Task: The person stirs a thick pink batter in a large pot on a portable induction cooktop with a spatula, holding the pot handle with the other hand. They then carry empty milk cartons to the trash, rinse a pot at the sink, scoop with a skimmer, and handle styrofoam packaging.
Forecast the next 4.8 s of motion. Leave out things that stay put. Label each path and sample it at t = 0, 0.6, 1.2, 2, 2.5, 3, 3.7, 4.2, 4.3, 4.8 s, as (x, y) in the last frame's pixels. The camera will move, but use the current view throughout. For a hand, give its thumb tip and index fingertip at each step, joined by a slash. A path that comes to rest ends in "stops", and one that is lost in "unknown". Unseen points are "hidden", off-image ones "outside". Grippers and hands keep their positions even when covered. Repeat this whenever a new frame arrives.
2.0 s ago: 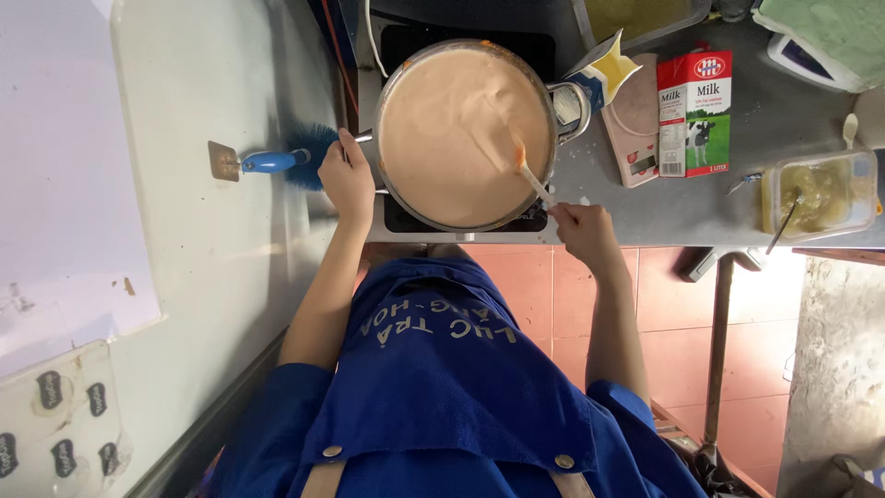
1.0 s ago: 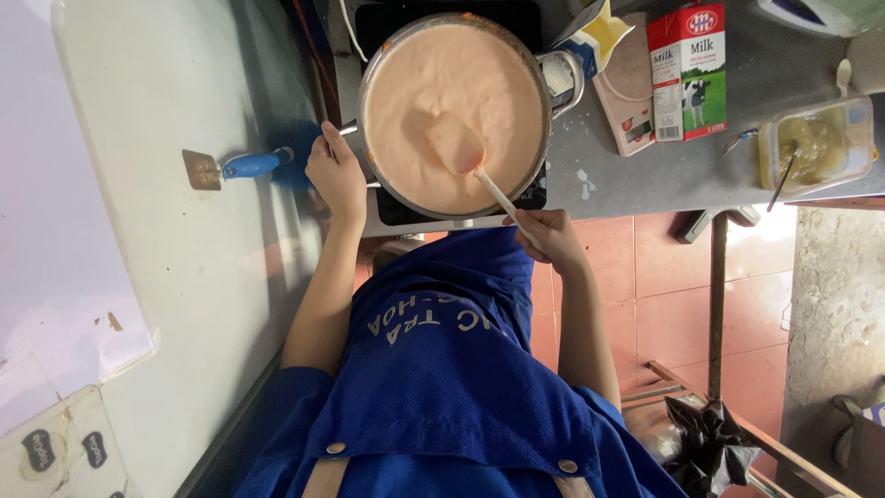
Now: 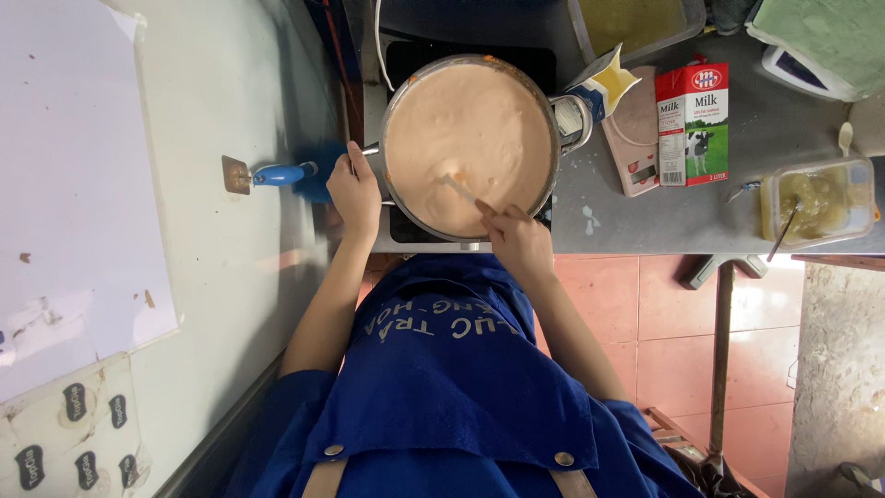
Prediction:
orange spatula with white handle: (460, 191) (519, 194) (440, 191) (507, 180) (447, 203) (476, 145) (459, 207) (470, 145) (494, 151) (506, 209)
left hand: (353, 145)/(364, 174) (349, 146)/(361, 173) (345, 149)/(357, 175) (337, 142)/(348, 169) (339, 140)/(349, 163) (339, 139)/(350, 166) stops
right hand: (488, 223)/(478, 204) (534, 239)/(533, 241) (460, 227)/(454, 208) (518, 224)/(516, 196) (472, 243)/(461, 210) (491, 193)/(488, 158) (484, 256)/(474, 220) (489, 190)/(484, 157) (508, 191)/(506, 168) (516, 246)/(518, 245)

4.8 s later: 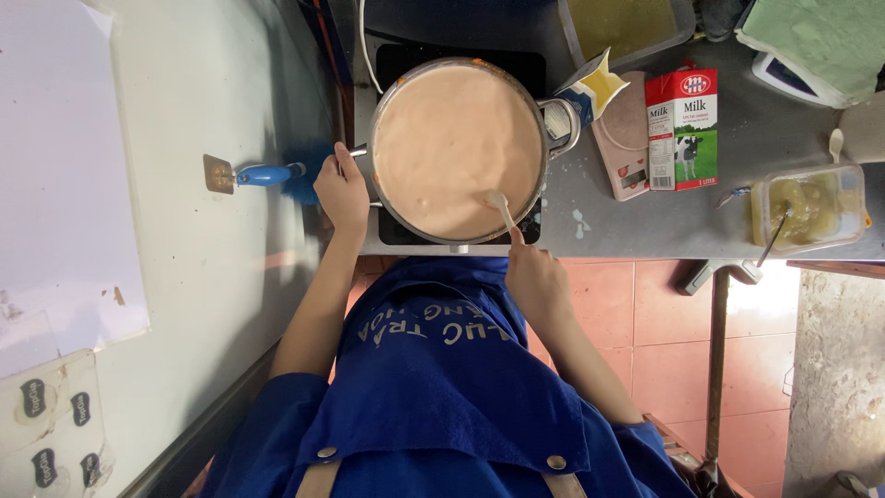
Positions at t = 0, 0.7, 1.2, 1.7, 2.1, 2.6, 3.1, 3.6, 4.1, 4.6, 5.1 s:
orange spatula with white handle: (505, 213) (545, 189) (529, 215) (466, 217) (457, 198) (490, 199) (460, 210) (476, 154) (526, 122) (531, 116) (518, 109)
right hand: (514, 251)/(516, 249) (577, 214)/(579, 224) (568, 225)/(559, 243) (499, 223)/(490, 245) (492, 217)/(475, 236) (526, 230)/(508, 241) (486, 250)/(487, 234) (506, 195)/(509, 189) (539, 161)/(528, 165) (543, 157)/(530, 161) (532, 148)/(520, 154)

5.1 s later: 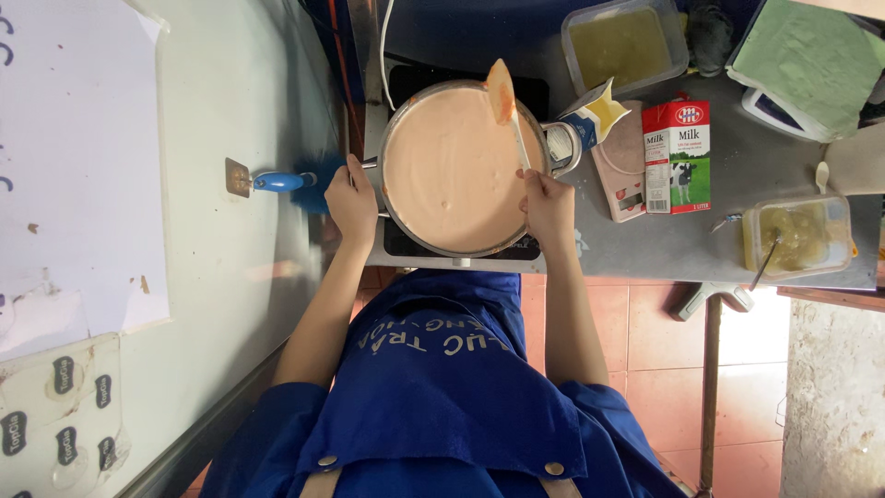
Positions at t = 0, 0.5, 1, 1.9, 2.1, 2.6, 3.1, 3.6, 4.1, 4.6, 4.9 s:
orange spatula with white handle: (517, 133) (485, 149) (464, 148) (469, 133) (457, 134) (450, 147) (467, 149) (456, 154) (450, 164) stops
right hand: (529, 170)/(518, 176) (508, 186)/(500, 191) (486, 181)/(488, 181) (491, 172)/(489, 177) (484, 172)/(478, 176) (482, 180)/(474, 183) (493, 183)/(491, 189) (486, 183)/(490, 175) stops

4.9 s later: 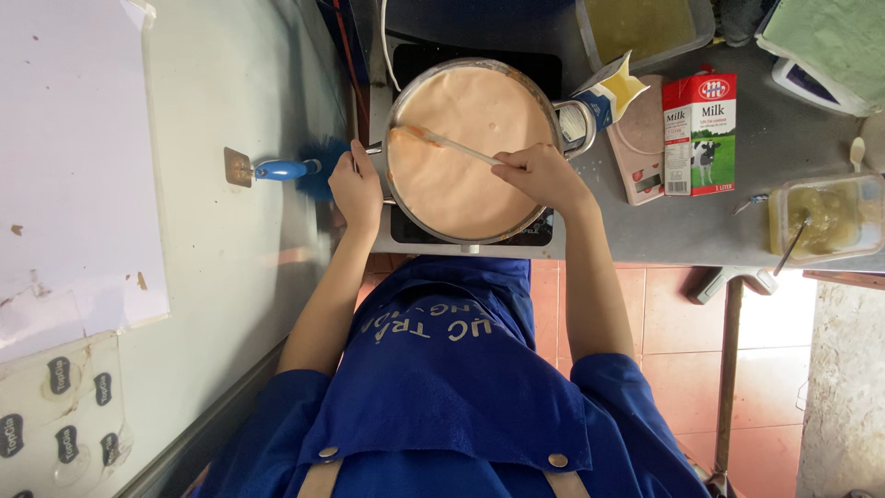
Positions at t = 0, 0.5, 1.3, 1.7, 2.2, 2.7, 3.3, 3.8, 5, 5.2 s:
orange spatula with white handle: (458, 148) (460, 180) (448, 209) (436, 182) (438, 146) (463, 130) (486, 130) (519, 147) (551, 109) (561, 127)
right hand: (498, 168)/(500, 159) (504, 207)/(506, 199) (490, 237)/(485, 230) (465, 215)/(464, 210) (457, 184)/(447, 185) (464, 169)/(455, 167) (478, 171)/(470, 167) (502, 182)/(492, 180) (578, 143)/(578, 129) (589, 159)/(596, 172)

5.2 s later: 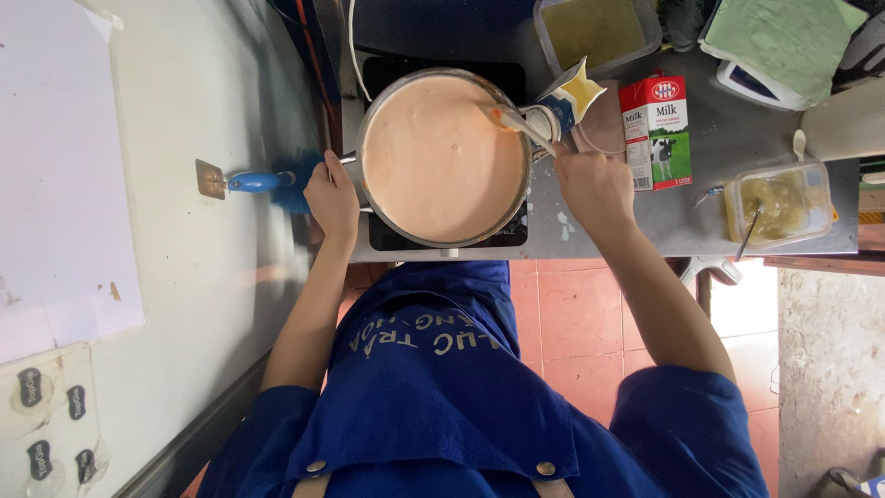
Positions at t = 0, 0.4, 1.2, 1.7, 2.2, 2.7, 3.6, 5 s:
orange spatula with white handle: (526, 129) (536, 167) (525, 154) (535, 182) (537, 203) (509, 227) (437, 233) (423, 217)
right hand: (555, 157)/(563, 170) (566, 194)/(570, 197) (550, 177)/(551, 175) (575, 188)/(568, 184) (558, 204)/(573, 214) (535, 224)/(542, 242) (465, 236)/(454, 257) (445, 255)/(442, 232)

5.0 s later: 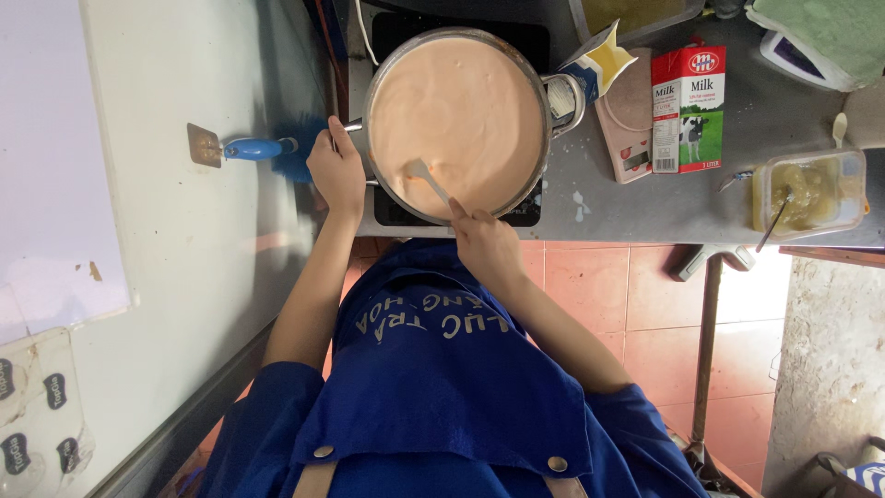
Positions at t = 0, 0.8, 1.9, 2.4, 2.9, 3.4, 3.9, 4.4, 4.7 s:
orange spatula with white handle: (433, 184) (498, 195) (487, 139) (505, 212) (432, 178) (505, 157) (462, 211) (458, 138) (510, 188)
right hand: (456, 224)/(452, 201) (510, 245)/(512, 218) (493, 180)/(496, 160) (518, 256)/(518, 236) (452, 223)/(451, 189) (512, 205)/(515, 171) (481, 257)/(481, 229) (474, 188)/(470, 149) (526, 239)/(523, 200)

